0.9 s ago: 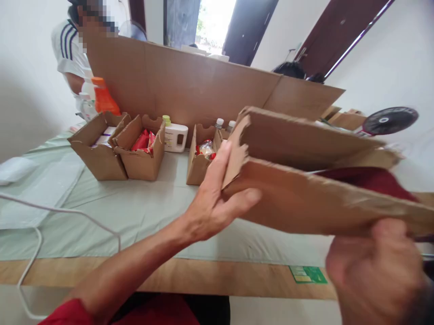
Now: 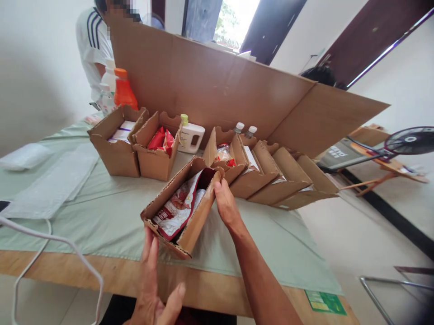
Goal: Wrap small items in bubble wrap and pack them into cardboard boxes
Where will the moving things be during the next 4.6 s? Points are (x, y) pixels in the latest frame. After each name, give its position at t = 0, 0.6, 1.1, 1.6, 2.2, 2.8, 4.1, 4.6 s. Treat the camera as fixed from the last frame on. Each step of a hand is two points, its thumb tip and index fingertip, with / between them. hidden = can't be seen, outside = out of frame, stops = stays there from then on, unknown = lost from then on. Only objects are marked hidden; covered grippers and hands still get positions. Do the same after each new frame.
cardboard box with maroon and white pouch: (183, 208) (184, 191) (194, 151) stops
cardboard box with red snack bags: (157, 146) (157, 146) (157, 146) (157, 146) (155, 181) (187, 210) (216, 190) (216, 190)
bubble wrap sheet: (42, 188) (42, 188) (42, 188) (42, 188) (42, 188) (42, 188) (43, 176) (158, 206)
left hand: (175, 271)/(152, 235) (182, 263)/(176, 234) (203, 207)/(204, 195) (187, 274)/(200, 263) (132, 246)/(124, 227) (158, 231)/(141, 210) (178, 263)/(184, 261) (164, 254)/(161, 227)
right hand: (217, 182)/(215, 169) (214, 184)/(206, 170) (207, 207)/(201, 201) (187, 193)/(183, 183) (171, 209)/(165, 208) unknown

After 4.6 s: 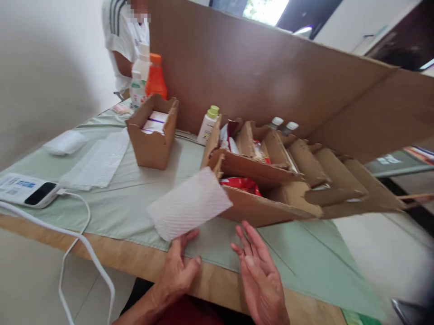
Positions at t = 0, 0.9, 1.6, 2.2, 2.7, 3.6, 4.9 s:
bubble wrap sheet: (189, 204) (158, 215) (217, 248) (241, 253) (241, 254) (235, 269) (223, 261)
left hand: (195, 254)/(190, 226) (168, 248)/(169, 239) (189, 239)/(182, 235) (217, 255)/(226, 247) (208, 248)/(213, 240) (200, 235)/(204, 230) (207, 276)/(209, 254)
right hand: (249, 252)/(248, 228) (182, 206)/(177, 194) (245, 263)/(241, 243) (226, 255)/(219, 241) (281, 264)/(275, 252) (264, 284)/(255, 277) (234, 307)/(222, 290)

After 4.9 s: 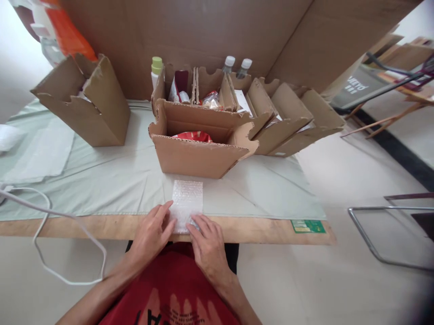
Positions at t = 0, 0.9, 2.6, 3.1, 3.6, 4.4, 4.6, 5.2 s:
bubble wrap sheet: (186, 206) (185, 206) (195, 211) (226, 140) (227, 143) stops
left hand: (172, 220)/(174, 204) (171, 215)/(177, 206) (182, 212)/(188, 206) (181, 202)/(184, 194) (185, 206)/(190, 198) (241, 238)/(251, 230) (239, 238)/(250, 221) (230, 228)/(246, 217)
right hand: (197, 235)/(186, 226) (193, 215)/(190, 207) (210, 211)/(206, 207) (234, 131)/(233, 133) (231, 132)/(226, 128) (269, 173)/(248, 161) (263, 174)/(238, 165) (253, 171)/(231, 166)

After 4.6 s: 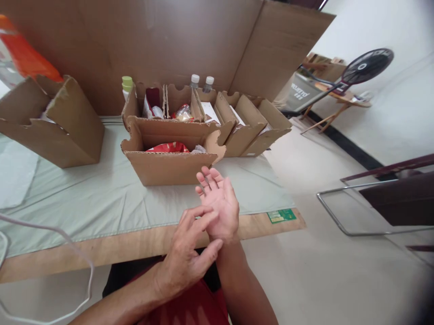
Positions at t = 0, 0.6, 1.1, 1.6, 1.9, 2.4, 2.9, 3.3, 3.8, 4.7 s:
cardboard box with red snack bags: (172, 154) (172, 154) (176, 152) (140, 166) (193, 158) (125, 168) (111, 156) (105, 137) (101, 117) (101, 117)
left hand: (214, 236)/(220, 218) (207, 228)/(218, 216) (142, 162)/(126, 147) (114, 184)/(111, 181) (149, 177)/(146, 167) (85, 171)/(75, 160) (95, 171)/(102, 169) (103, 178)/(102, 175) (131, 162)/(129, 157) (88, 217)/(91, 207)
right hand: (228, 175)/(209, 169) (220, 173)/(203, 171) (205, 162)/(214, 151) (183, 181)/(188, 165) (212, 183)/(220, 170) (176, 199)/(181, 179) (149, 197)/(144, 184) (139, 173)/(144, 179) (147, 172)/(142, 174) (42, 128)/(41, 129)

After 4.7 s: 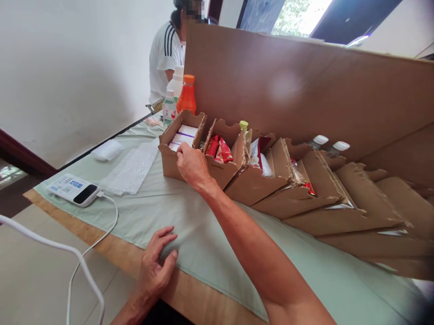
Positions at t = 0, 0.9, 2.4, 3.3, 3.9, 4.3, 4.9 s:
cardboard box with white and purple packs: (182, 144) (219, 247) (273, 223) stops
bubble wrap sheet: (130, 169) (130, 169) (129, 169) (257, 303) (260, 302) (260, 302) (266, 309)
left hand: (173, 248)/(177, 237) (184, 268)/(175, 242) (199, 273)/(209, 264) (212, 268)/(203, 245) (220, 242)/(208, 210) (228, 303)/(237, 279) (231, 298)/(239, 290)
right hand: (179, 154)/(176, 153) outside/(270, 275) (142, 181)/(136, 182) (323, 315)/(302, 296) (309, 279)/(299, 260) (259, 317)/(254, 290) outside/(285, 309)

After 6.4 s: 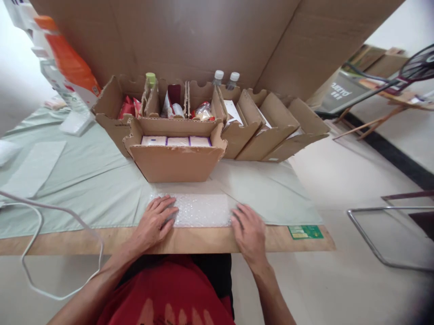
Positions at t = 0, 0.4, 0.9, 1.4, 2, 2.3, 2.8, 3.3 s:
bubble wrap sheet: (193, 210) (186, 211) (191, 214) (176, 110) (180, 138) (183, 137) (171, 134) (171, 134)
left hand: (169, 217)/(177, 211) (154, 209)/(151, 210) (153, 213)/(158, 195) (117, 120)/(129, 116) (146, 137)/(139, 147) (157, 127)/(153, 136) (150, 229)/(150, 208) (155, 154)/(143, 136)
right hand: (233, 217)/(229, 210) (218, 207)/(219, 205) (222, 217)/(224, 200) (235, 118)/(224, 117) (215, 137)/(205, 142) (207, 126)/(203, 137) (242, 157)/(236, 155) (202, 154)/(207, 141)

